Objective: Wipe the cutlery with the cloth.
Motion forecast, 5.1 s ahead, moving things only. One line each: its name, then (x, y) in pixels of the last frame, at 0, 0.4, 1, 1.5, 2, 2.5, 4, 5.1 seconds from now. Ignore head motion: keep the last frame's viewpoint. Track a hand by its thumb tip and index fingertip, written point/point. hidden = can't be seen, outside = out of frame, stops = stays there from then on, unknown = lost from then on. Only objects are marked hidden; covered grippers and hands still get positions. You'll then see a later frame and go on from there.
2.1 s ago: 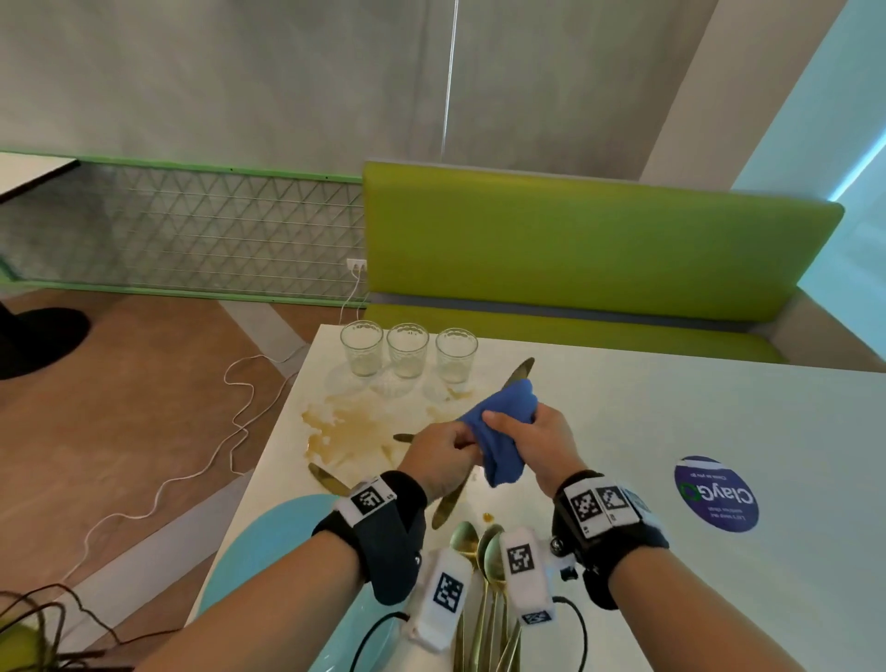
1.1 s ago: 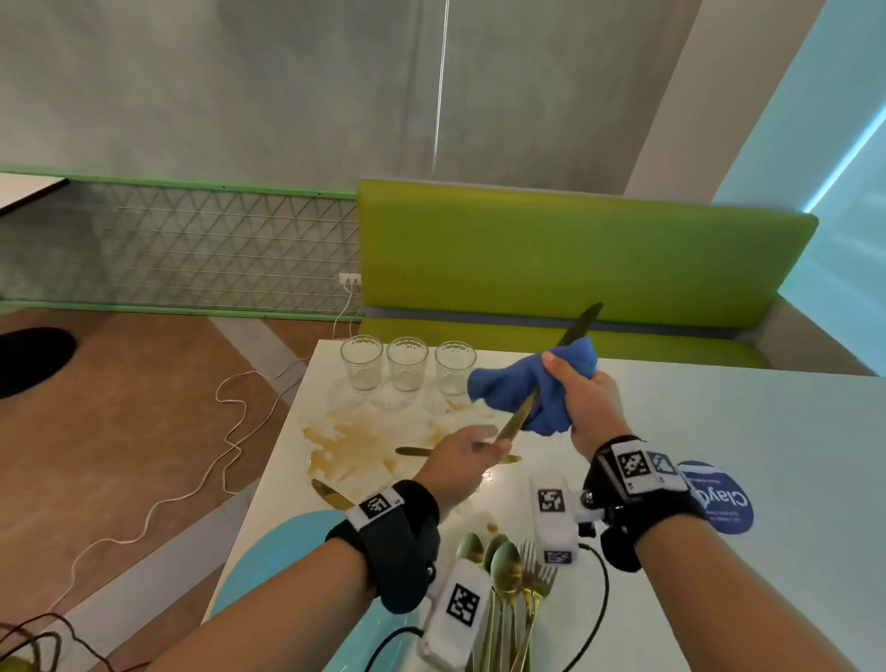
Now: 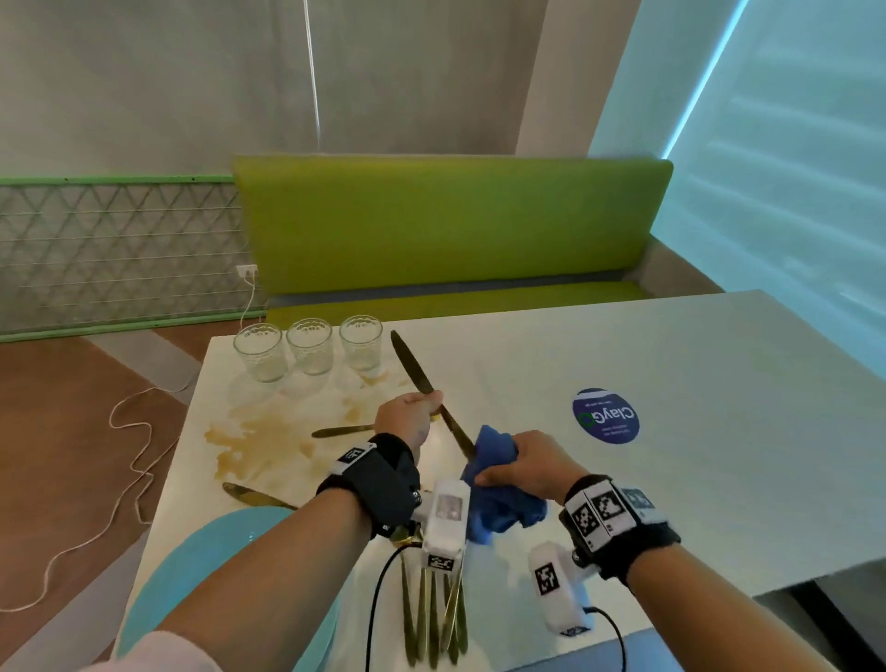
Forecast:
blue cloth: (498, 488) (564, 453) (542, 434) (507, 422) (491, 419) (453, 399) (453, 374) (490, 486)
gold knife: (440, 406) (492, 534) (473, 555) stops
gold knife: (363, 428) (363, 428) (363, 428) (380, 424) (380, 425) (414, 388) (464, 377) (483, 421)
left hand: (443, 393)/(437, 399) (502, 523)/(485, 524) (477, 525)/(459, 504) (355, 425)/(357, 424) (360, 431)/(358, 422) (416, 394)/(415, 399) (444, 436)/(457, 447) (494, 426)/(486, 429)
right hand: (472, 475)/(500, 472) (545, 427)/(566, 438) (527, 411)/(549, 425) (494, 398)/(509, 410) (481, 394)/(494, 405) (465, 368)/(451, 382) (468, 343)/(463, 355) (468, 481)/(497, 484)

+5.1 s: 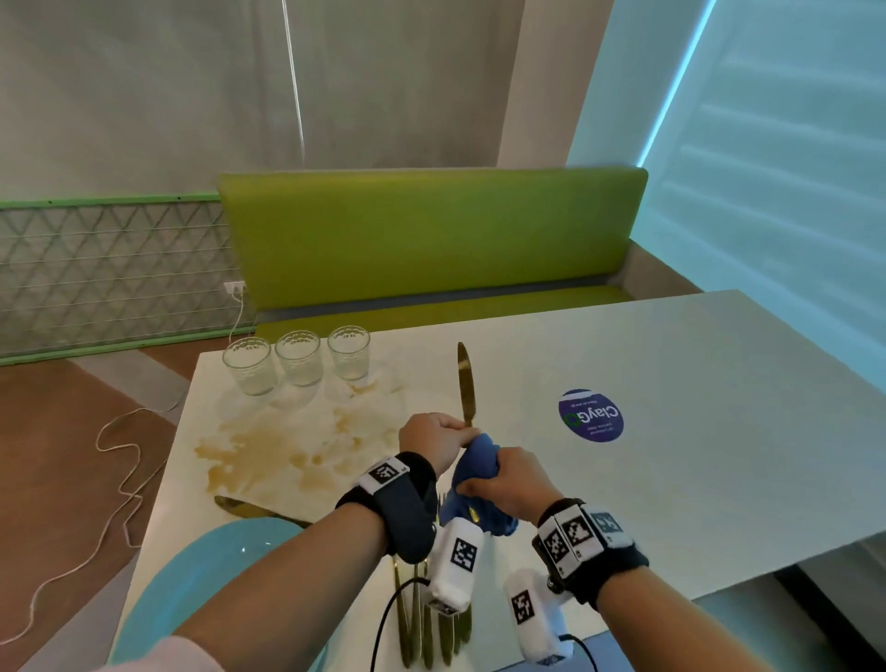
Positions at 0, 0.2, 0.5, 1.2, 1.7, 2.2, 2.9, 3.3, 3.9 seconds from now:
blue cloth: (478, 485) (502, 509) (556, 482) (534, 461) (484, 430) (477, 421) (459, 421) (431, 418) (439, 354)
gold knife: (469, 423) (452, 424) (472, 515) (479, 553) stops
gold knife: (266, 515) (266, 515) (266, 515) (266, 515) (273, 510) (315, 472) (337, 461) (367, 424) (403, 412)
left hand: (480, 426)/(473, 431) (461, 417)/(457, 431) (469, 507)/(462, 518) (473, 518)/(453, 509) (318, 518)/(313, 521) (341, 480)/(347, 487) (337, 479)/(338, 489) (363, 431)/(370, 443) (400, 423)/(404, 425)
right hand: (456, 481)/(485, 483) (480, 499)/(510, 491) (536, 462)/(567, 464) (521, 446)/(547, 451) (471, 411)/(492, 419) (463, 406)/(488, 411) (447, 408)/(469, 410) (431, 396)/(431, 403) (438, 327)/(446, 346)

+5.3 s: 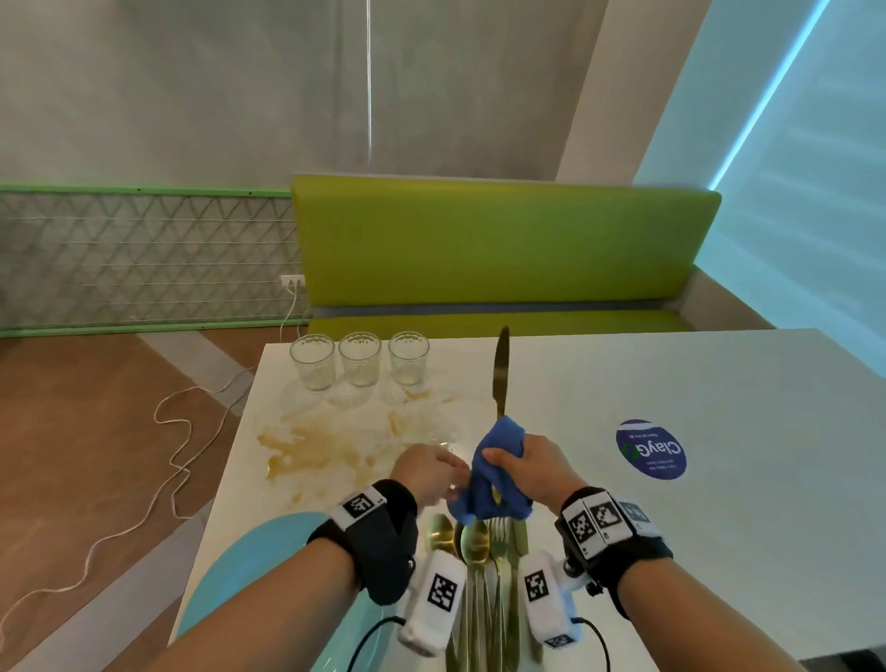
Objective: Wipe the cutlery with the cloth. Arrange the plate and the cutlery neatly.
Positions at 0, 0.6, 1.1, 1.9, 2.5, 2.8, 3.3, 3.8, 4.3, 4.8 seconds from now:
blue cloth: (493, 474) (553, 546) (628, 526) (588, 474) (377, 474) (281, 517) (283, 425) (278, 404) (238, 413) (183, 390)
gold knife: (500, 416) (504, 448) (527, 555) hidden hidden hidden hidden hidden hidden hidden
left hand: (473, 472)/(474, 473) (508, 444)/(504, 453) (543, 557)/(522, 569) (575, 451)/(571, 467) (422, 412)/(428, 410) (354, 411)/(374, 400) (298, 387)/(307, 369) (301, 372)/(312, 356) (259, 375)/(257, 364) (184, 365)/(220, 353)
right hand: (486, 444)/(503, 457) (517, 530)/(538, 525) (604, 503)/(632, 509) (579, 434)/(575, 461) (440, 438)/(453, 397) (342, 457)/(331, 407) (350, 400)/(314, 326) (334, 373)/(337, 358) (297, 392)/(315, 369) (221, 374)/(231, 369)

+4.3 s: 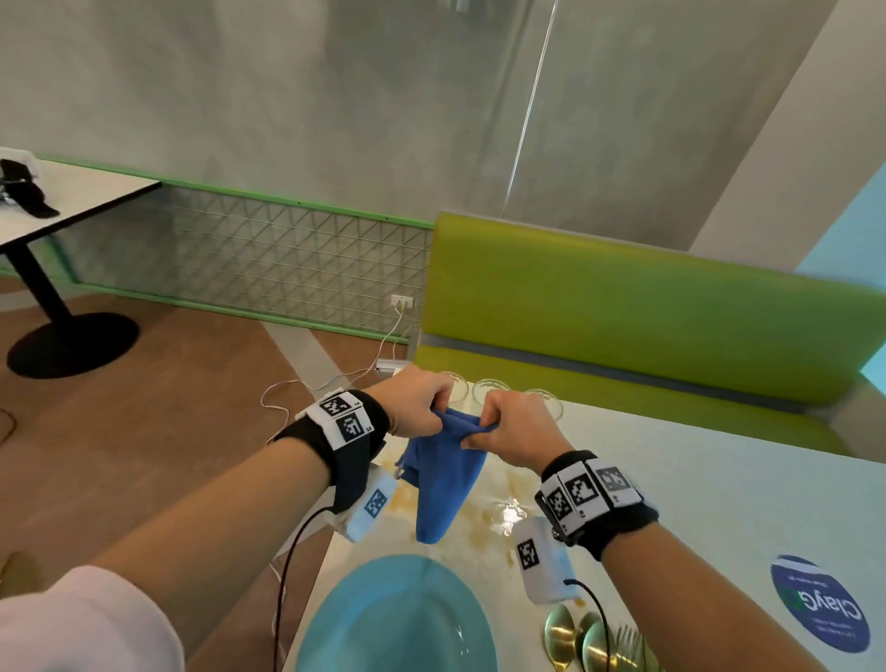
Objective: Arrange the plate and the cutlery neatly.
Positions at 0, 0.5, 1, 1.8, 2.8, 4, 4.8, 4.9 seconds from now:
blue cloth: (443, 468) (384, 429) (364, 530) (387, 511) (379, 501) stops
light blue plate: (396, 635) (396, 635) (396, 635) (396, 635) (461, 618) outside outside outside
light blue plate: hidden hidden hidden hidden (458, 610) (730, 517) (774, 561) (778, 569)
light blue plate: hidden hidden hidden hidden (450, 639) (786, 543) (845, 591) (851, 600)
left hand: (429, 417)/(437, 410) (359, 389)/(389, 384) (347, 501)/(371, 505) (379, 515)/(365, 475) (386, 534)/(392, 553) (724, 473)/(719, 486) (782, 506)/(768, 515) (786, 510)/(776, 520)
right hand: (463, 444)/(491, 429) (392, 406)/(398, 402) (371, 536)/(386, 524) (402, 508)/(414, 475) (532, 640)/(533, 646) outside outside outside

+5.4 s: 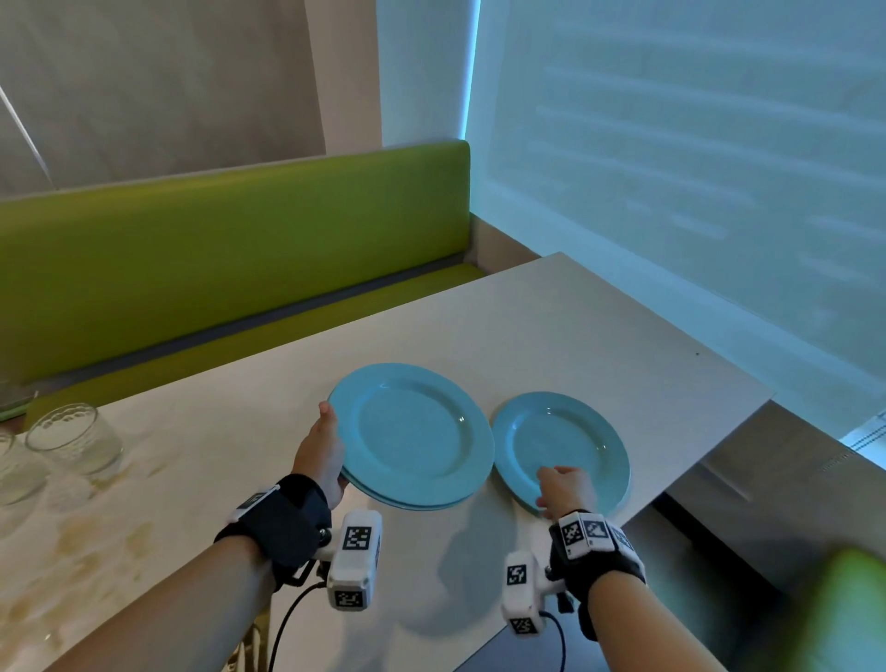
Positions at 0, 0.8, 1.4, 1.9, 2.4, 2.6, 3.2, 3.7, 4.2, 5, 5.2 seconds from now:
bunch of gold spoons and forks: (252, 648) (252, 648) (252, 648) (252, 648) (252, 648) (252, 648) (252, 648) (252, 648) (252, 648) outside outside
light blue plate: (411, 432) (430, 509) (388, 566) (375, 569) stops
light blue plate: (411, 442) (251, 437) (213, 500) (198, 511) (241, 487) (272, 453) (362, 369) (364, 359) (359, 367) stops
left hand: (325, 401)/(347, 409) (170, 434)/(174, 439) (83, 498)/(109, 493) (57, 509)/(92, 499) (95, 466)/(153, 462) (155, 426)/(203, 434) (208, 420)/(214, 429) (223, 424)/(227, 432) (161, 518)/(161, 531) outside outside
right hand: (538, 469)/(544, 474) (493, 526)/(486, 511) (418, 602)/(434, 608) (407, 649)/(416, 657) (363, 527)/(350, 555) (346, 474)/(338, 467) (386, 392)/(391, 386) (370, 381)/(385, 379) (315, 486)/(318, 475) outside outside

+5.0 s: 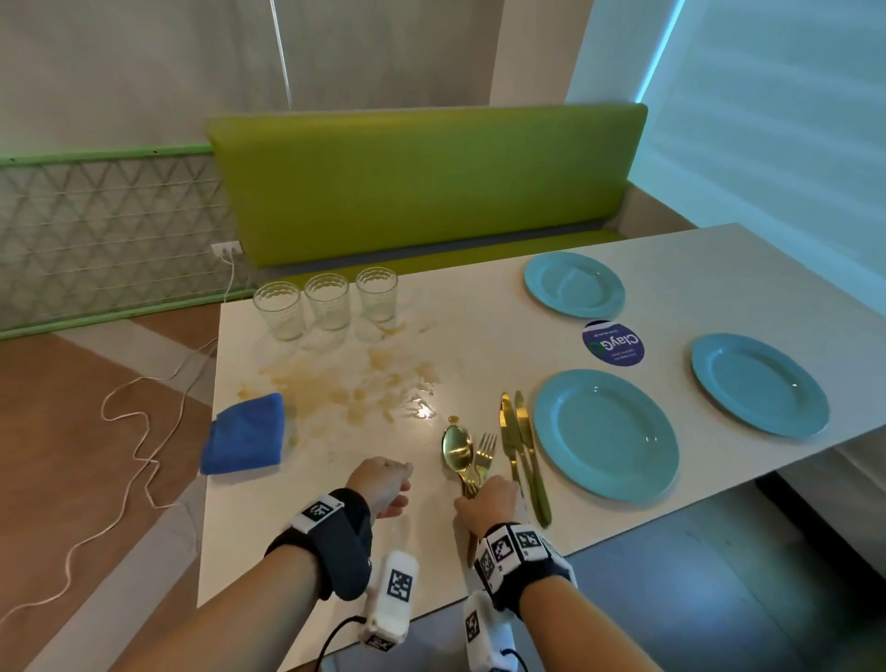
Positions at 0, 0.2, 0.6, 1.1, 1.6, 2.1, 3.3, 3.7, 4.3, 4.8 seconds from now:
gold knife: (511, 452) (511, 452) (511, 452) (510, 453) (510, 459) (504, 460) (434, 469) (412, 473) (422, 473) hidden
gold knife: (533, 457) (533, 457) (533, 457) (528, 453) (516, 465) (514, 467) (475, 450) (518, 470) (526, 471) (503, 416)
gold knife: (523, 454) (523, 454) (523, 454) (518, 453) (512, 462) (510, 463) (438, 460) (419, 458) (429, 457) (476, 424)
bunch of gold spoons and forks: (469, 485) (467, 486) (450, 487) (433, 459) (418, 466) (418, 465) (416, 458) (395, 456) (405, 453) (452, 420)
left hand: (410, 460)/(408, 470) (426, 466)/(423, 474) (458, 470)/(470, 491) (442, 448)/(452, 458) (425, 456)/(435, 465) (427, 457)/(435, 466) (439, 460)/(445, 461) (419, 460)/(424, 460) (429, 463)/(436, 463) (477, 434)/(488, 439)
right hand: (457, 498)/(474, 499) (456, 501)/(469, 501) (447, 488)/(455, 500) (495, 461)/(504, 459) (516, 482)/(517, 491) (503, 476)/(517, 484) (470, 464)/(476, 467) (528, 479)/(517, 483) (528, 480)/(531, 495) (473, 451)/(475, 441)

